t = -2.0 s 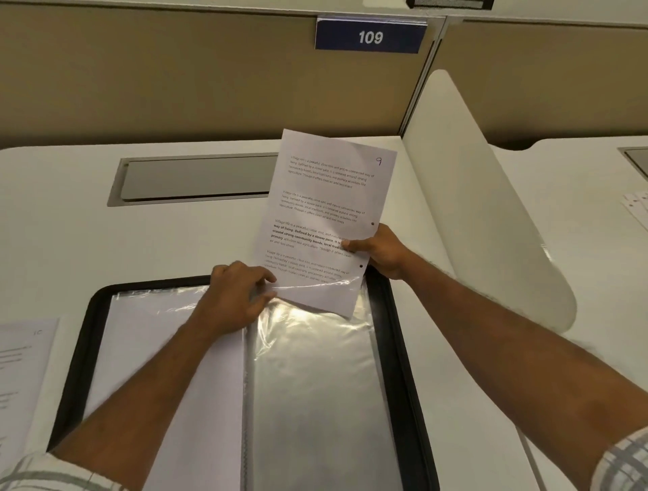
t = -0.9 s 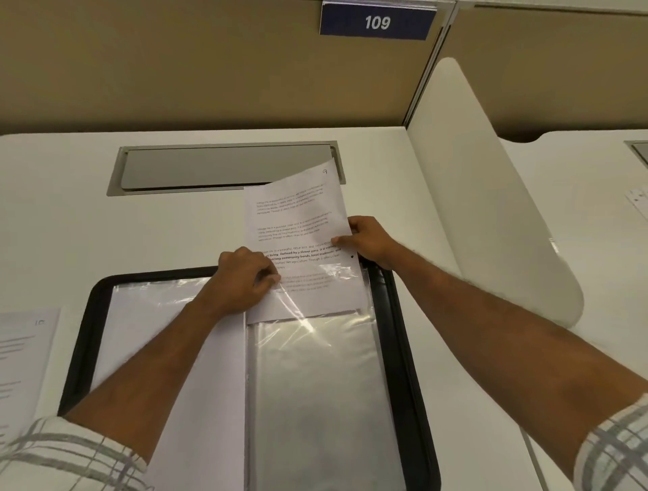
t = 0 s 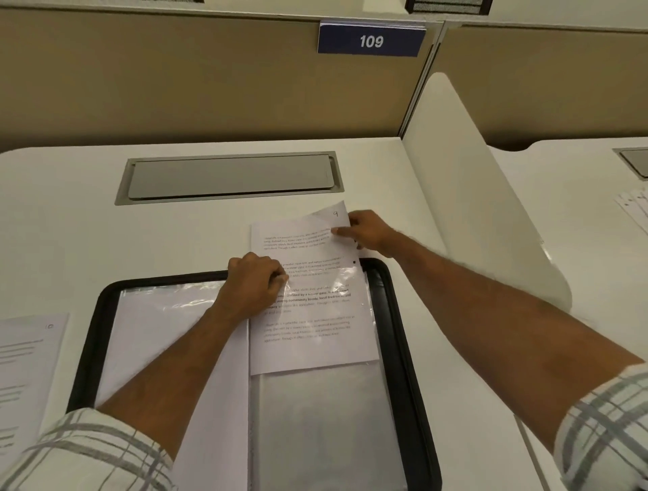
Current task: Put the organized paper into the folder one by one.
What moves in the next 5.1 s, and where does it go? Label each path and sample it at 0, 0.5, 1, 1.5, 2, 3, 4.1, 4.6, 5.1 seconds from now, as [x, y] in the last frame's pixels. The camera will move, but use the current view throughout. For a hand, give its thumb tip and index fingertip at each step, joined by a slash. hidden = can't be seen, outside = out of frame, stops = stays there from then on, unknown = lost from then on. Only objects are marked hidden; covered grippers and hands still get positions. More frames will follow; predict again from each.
printed paper sheet numbered 9: [310, 289] [311, 330] [317, 383] [320, 385] [321, 393] [169, 411] [171, 384] stops
printed paper sheet numbered 10: [24, 380] [24, 380] [24, 380] [24, 380] [24, 380] [24, 380] [76, 366] [86, 369] [89, 368]
left hand: [284, 272]/[282, 276] [284, 271]/[282, 274] [284, 271]/[283, 274] [274, 343]/[272, 318] [283, 399]/[276, 338] [116, 457]/[82, 418] outside outside outside
right hand: [333, 232]/[335, 231] [334, 244]/[332, 240] [333, 278]/[331, 279] [370, 282]/[361, 294] [361, 351]/[356, 365] [210, 466]/[223, 404] outside/[65, 403] outside/[40, 417] outside/[20, 422]

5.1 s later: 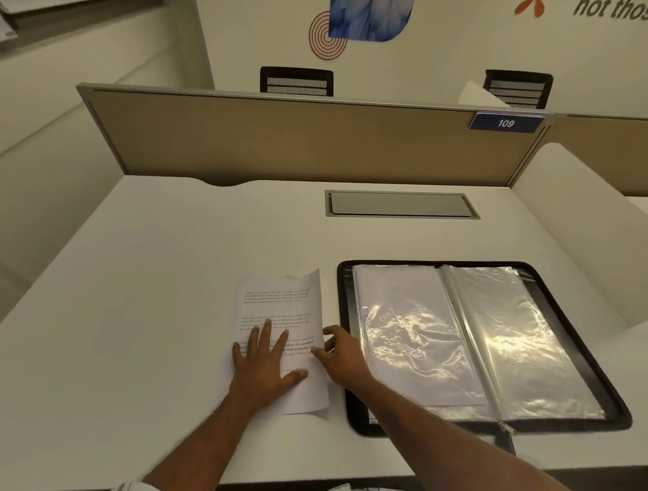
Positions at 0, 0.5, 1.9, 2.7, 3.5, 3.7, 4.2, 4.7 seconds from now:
printed paper sheet numbered 10: [279, 339] [356, 332] [471, 330] [505, 222] [468, 205] [461, 210] [462, 239] [459, 238]
left hand: [306, 367]/[283, 325] [318, 321]/[299, 306] [471, 317]/[472, 325] [491, 297]/[468, 276] [470, 283]/[469, 282] [473, 285]/[470, 281] [479, 268]/[474, 266] [460, 264]/[454, 268]
right hand: [312, 347]/[320, 333] [409, 349]/[408, 347] [545, 333]/[533, 327] [543, 247]/[542, 236] [500, 233]/[503, 224] [498, 237]/[496, 229] [510, 249]/[502, 242] [509, 249]/[501, 242]

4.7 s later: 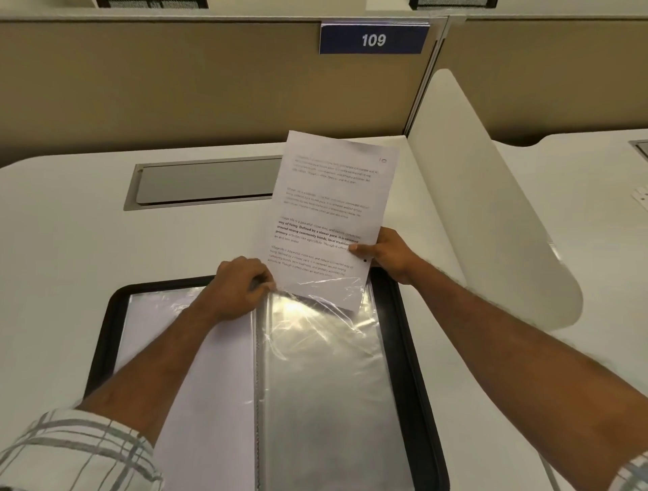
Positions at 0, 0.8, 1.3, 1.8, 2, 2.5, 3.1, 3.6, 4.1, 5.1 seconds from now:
printed paper sheet numbered 10: [326, 219] [325, 216] [308, 245] [310, 252] [313, 259] [313, 283] [316, 312] [320, 360] [326, 399] [310, 446]
left hand: [271, 285]/[269, 288] [265, 272]/[263, 277] [273, 272]/[272, 279] [305, 276]/[301, 283] [307, 276]/[303, 284] [304, 276]/[304, 283] [308, 277]/[306, 284] [305, 275]/[305, 280] [305, 274]/[305, 279] [292, 406]/[287, 354]
right hand: [350, 250]/[347, 237] [354, 248]/[347, 235] [340, 254]/[338, 245] [339, 260]/[337, 249] [345, 267]/[341, 257] [349, 259]/[357, 262] [350, 239]/[352, 239] [349, 266]/[347, 263] [351, 283]/[348, 288] [320, 394]/[341, 348]

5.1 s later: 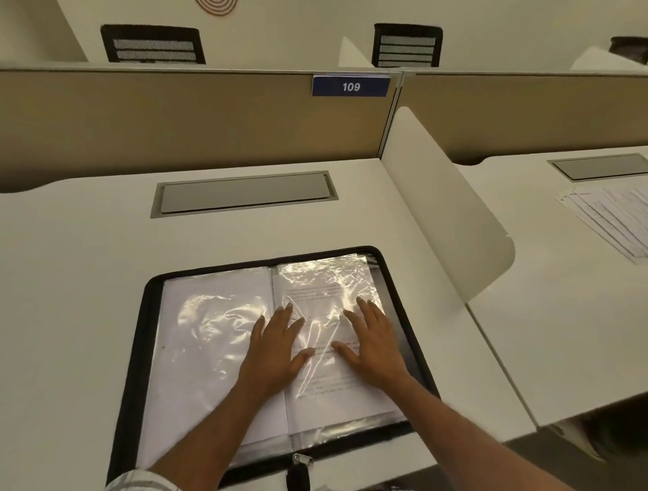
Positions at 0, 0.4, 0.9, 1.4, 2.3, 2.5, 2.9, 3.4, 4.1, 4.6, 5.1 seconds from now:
printed paper sheet numbered 9: [213, 354] [213, 354] [213, 354] [213, 354] [228, 348] [271, 336] hidden hidden hidden hidden hidden
left hand: [313, 346]/[302, 318] [252, 351]/[233, 327] [204, 375]/[155, 361] [205, 381]/[144, 368] [206, 342]/[202, 323] [268, 332]/[268, 310] [304, 361]/[314, 333] [293, 393]/[270, 342] [227, 387]/[190, 358] [164, 377]/[118, 378] [139, 321]/[172, 318]
right hand: [333, 342]/[345, 311] [327, 348]/[341, 313] [264, 379]/[272, 334] [270, 383]/[271, 341] [271, 372]/[280, 343] [290, 326]/[281, 330] [358, 323]/[346, 318] [368, 355]/[390, 323] [330, 382]/[342, 349] [357, 371]/[386, 337] [359, 368]/[385, 340]

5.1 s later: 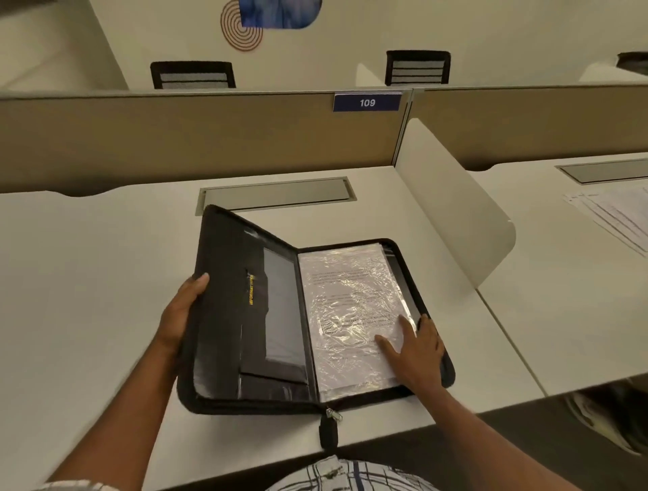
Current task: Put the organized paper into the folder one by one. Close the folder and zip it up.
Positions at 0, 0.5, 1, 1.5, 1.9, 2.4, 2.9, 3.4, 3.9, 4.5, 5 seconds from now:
black zippered portfolio folder: [306, 324] [341, 319] [374, 306] [372, 316] [370, 319] [370, 319] [364, 320] [365, 319] [373, 317] [373, 313] [373, 311]
left hand: [204, 277]/[225, 280] [313, 246]/[313, 233] [385, 332]/[352, 286] [385, 351]/[351, 300] [375, 352]/[353, 307] [325, 384]/[308, 390] [323, 421]/[315, 413] [315, 417]/[307, 416] [323, 415]/[316, 415] [400, 402]/[412, 348] [395, 400]/[400, 352]
right hand: [379, 335]/[401, 315] [359, 306]/[361, 291] [428, 294]/[425, 279] [409, 339]/[424, 307] [406, 339]/[426, 311] [357, 397]/[360, 397] [330, 424]/[339, 419] [364, 407]/[370, 413] [420, 396]/[427, 401] [417, 395]/[425, 402] [409, 398]/[411, 405]

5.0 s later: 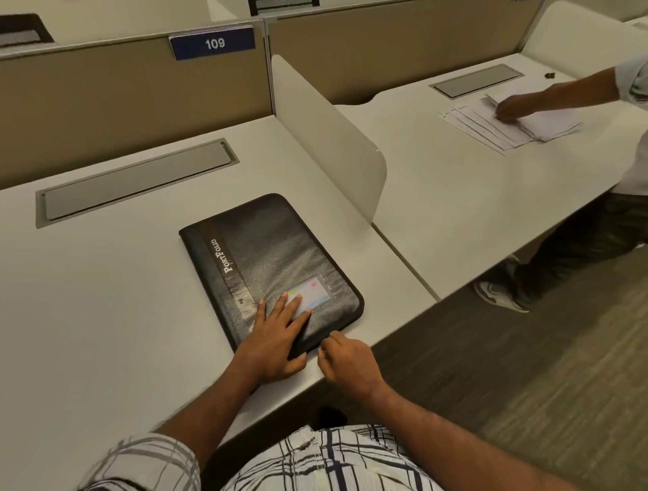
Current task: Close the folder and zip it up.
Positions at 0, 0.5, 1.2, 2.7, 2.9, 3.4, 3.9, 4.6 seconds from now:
left hand: [308, 355]/[306, 309] [300, 363]/[306, 311] [297, 367]/[307, 315] [287, 237]/[260, 218] [278, 223]/[242, 203] [274, 226]/[247, 199] [266, 218]/[234, 198] [274, 227]/[255, 198]
right hand: [320, 349]/[325, 354] [356, 326]/[362, 335] [356, 286]/[362, 288] [329, 252]/[336, 253] [321, 241]/[328, 243] [300, 214]/[308, 213] [307, 218]/[314, 224] [289, 191]/[297, 196]

